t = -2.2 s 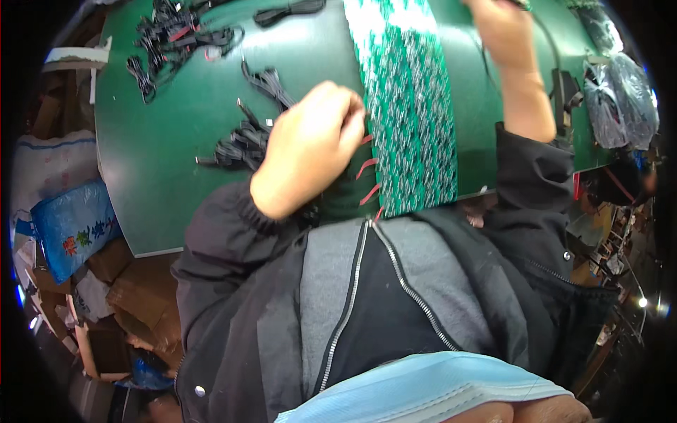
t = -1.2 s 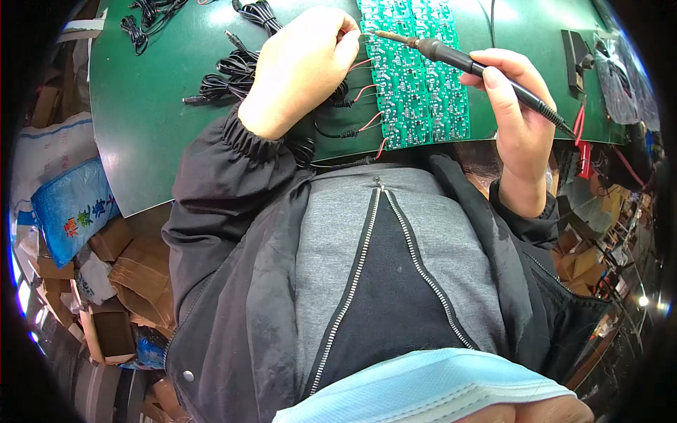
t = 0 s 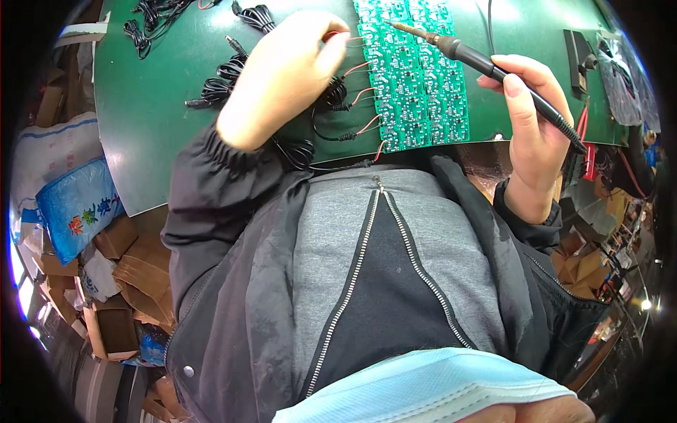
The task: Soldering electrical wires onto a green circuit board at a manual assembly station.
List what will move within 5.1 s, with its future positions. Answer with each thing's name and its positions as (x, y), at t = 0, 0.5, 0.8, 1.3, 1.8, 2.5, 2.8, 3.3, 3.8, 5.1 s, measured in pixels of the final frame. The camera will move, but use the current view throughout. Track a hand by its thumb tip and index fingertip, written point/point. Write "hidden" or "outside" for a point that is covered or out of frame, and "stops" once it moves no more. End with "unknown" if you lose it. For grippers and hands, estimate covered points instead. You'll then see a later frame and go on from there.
black soldering iron: (482, 65) (498, 52) (490, 51) (472, 55) (467, 58) (471, 45) (469, 44) (464, 45) (489, 34) (529, 43)
bundled black cable with red lead: (255, 17) (250, 13) (257, 12) (258, 15) (257, 15) (256, 14) (257, 14) (255, 15) (255, 14) (283, 36)
left hand: (346, 40)/(342, 29) (346, 17)/(344, 13) (352, 17)/(352, 12) (366, 20)/(358, 17) (359, 23)/(350, 21) (358, 15)/(349, 15) (362, 14)/(349, 14) (360, 15)/(348, 16) (361, 13)/(348, 14) outside
right hand: (506, 78)/(497, 59) (524, 70)/(508, 50) (517, 65)/(502, 47) (483, 63)/(475, 46) (473, 63)/(461, 46) (488, 53)/(475, 34) (485, 52)/(472, 33) (471, 47)/(458, 32) (515, 46)/(499, 28) (562, 70)/(549, 48)

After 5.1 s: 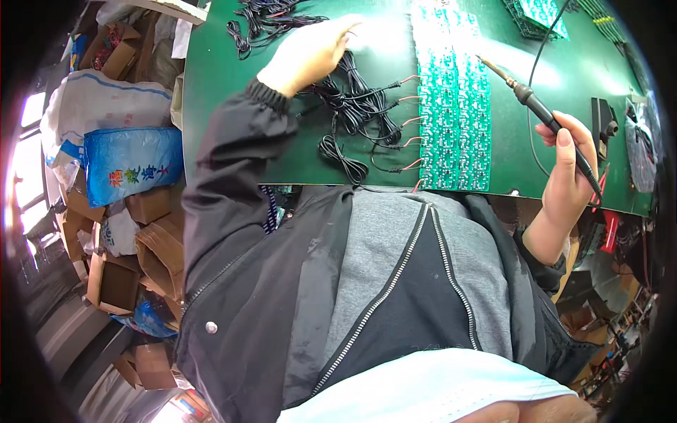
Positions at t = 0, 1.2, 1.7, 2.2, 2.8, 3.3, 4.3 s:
black soldering iron: (540, 109) (534, 112) (536, 122) (533, 122) (530, 124) (526, 119) (497, 100)
bundled black cable with red lead: (296, 21) (296, 21) (296, 21) (296, 21) (307, 26) (319, 27) (342, 35)
small coiled black cable: (239, 39) (239, 39) (245, 73) (254, 63) (264, 71) (273, 79) (273, 79)
bunch of black cables: (267, 15) (208, 6) (272, 12) (264, 38) (276, 6) stops
left hand: (348, 39)/(356, 22) outside (282, 28)/(271, 29) outside/(255, 8) (290, 40)/(284, 28) (295, 22)/(292, 21) (416, 63)/(408, 59)
right hand: (563, 131)/(556, 113) (554, 129)/(546, 113) (553, 136)/(545, 121) (549, 135)/(540, 120) (548, 136)/(540, 120) (547, 133)/(538, 118) (507, 109)/(500, 92)

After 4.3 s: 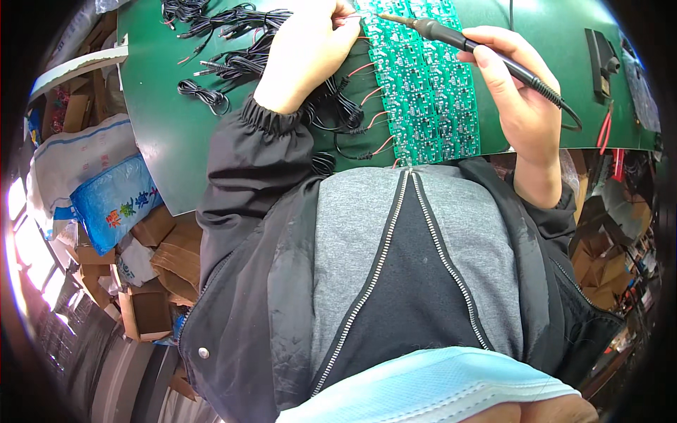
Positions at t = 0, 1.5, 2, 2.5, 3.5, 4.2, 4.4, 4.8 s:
black soldering iron: (469, 44) (487, 5) hidden hidden outside (461, 42) (459, 42) (477, 36)
left hand: (354, 19)/(344, 16) (351, 20)/(341, 19) (359, 23)/(354, 17) (362, 31)/(354, 24) (357, 26)/(351, 20) unknown
right hand: (485, 56)/(471, 34) (486, 12)/outside outside outside outside (477, 51)/(461, 31) (473, 50)/(458, 30) (494, 45)/(478, 26)

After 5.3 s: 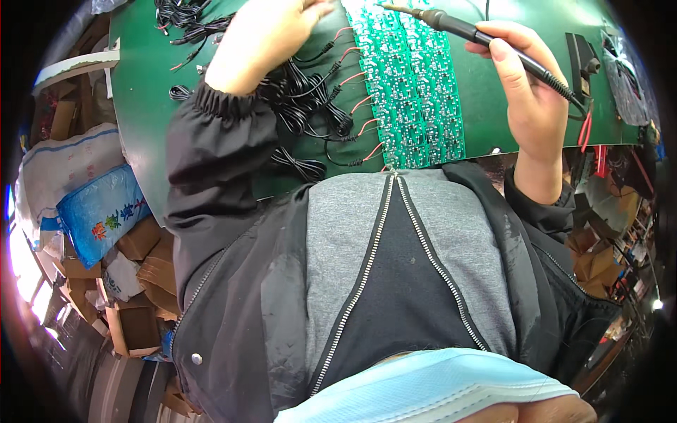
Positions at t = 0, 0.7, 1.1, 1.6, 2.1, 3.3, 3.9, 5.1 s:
black soldering iron: (476, 35) (476, 37) (476, 38) (471, 32) (453, 31) (451, 20) (437, 16) (468, 7)
left hand: (323, 8)/(317, 3) (326, 20)/(322, 14) (333, 25)/(327, 20) (341, 11)/(331, 7) (344, 13)/(331, 13) (343, 12)/(330, 10) (341, 9)/(330, 8) outside

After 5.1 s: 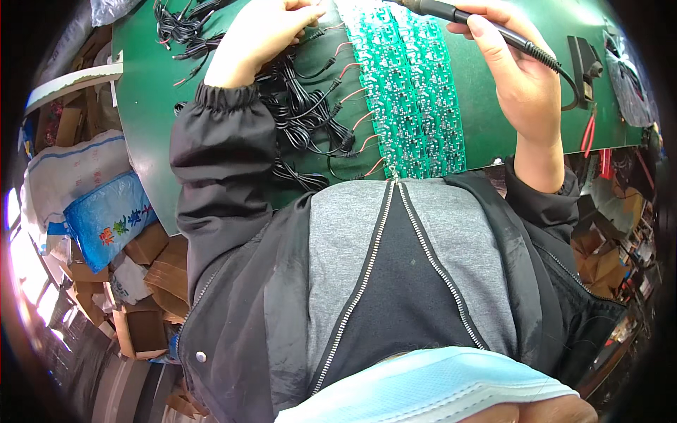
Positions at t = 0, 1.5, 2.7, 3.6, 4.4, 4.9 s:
black soldering iron: (465, 18) (420, 7) hidden (431, 19) outside outside
left hand: (316, 7)/(316, 6) (331, 3)/(321, 3) (336, 2)/(330, 0) (339, 6)/(328, 3) (343, 3)/outside (339, 15)/(328, 12)
right hand: (474, 25)/(466, 9) (422, 12)/(414, 2) outside (433, 29)/(427, 12) outside outside

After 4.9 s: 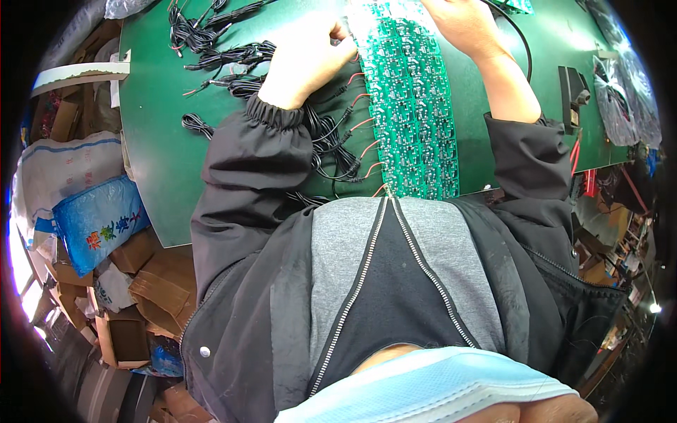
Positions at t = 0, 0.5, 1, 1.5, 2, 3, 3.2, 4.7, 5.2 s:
black soldering iron: (467, 7) outside (473, 36) (484, 58) (479, 43) (444, 22) (384, 9) (450, 32) (461, 32)
small coiled black cable: (197, 126) (197, 126) (232, 124) (168, 149) hidden hidden hidden hidden hidden
left hand: (354, 43)/(343, 39) (306, 35)/(304, 24) (228, 127)/(225, 120) (223, 110)/(212, 102) (327, 9)/(318, 9) (356, 15)/(361, 14) (355, 19)/(359, 20) (353, 16)/(349, 19) (345, 8)/(337, 8)
right hand: outside outside (497, 50)/(480, 29) (506, 72)/(490, 49) (493, 54)/(479, 34) (421, 27)/(415, 9) (376, 20)/outside (431, 37)/(425, 26) (434, 33)/(428, 21)

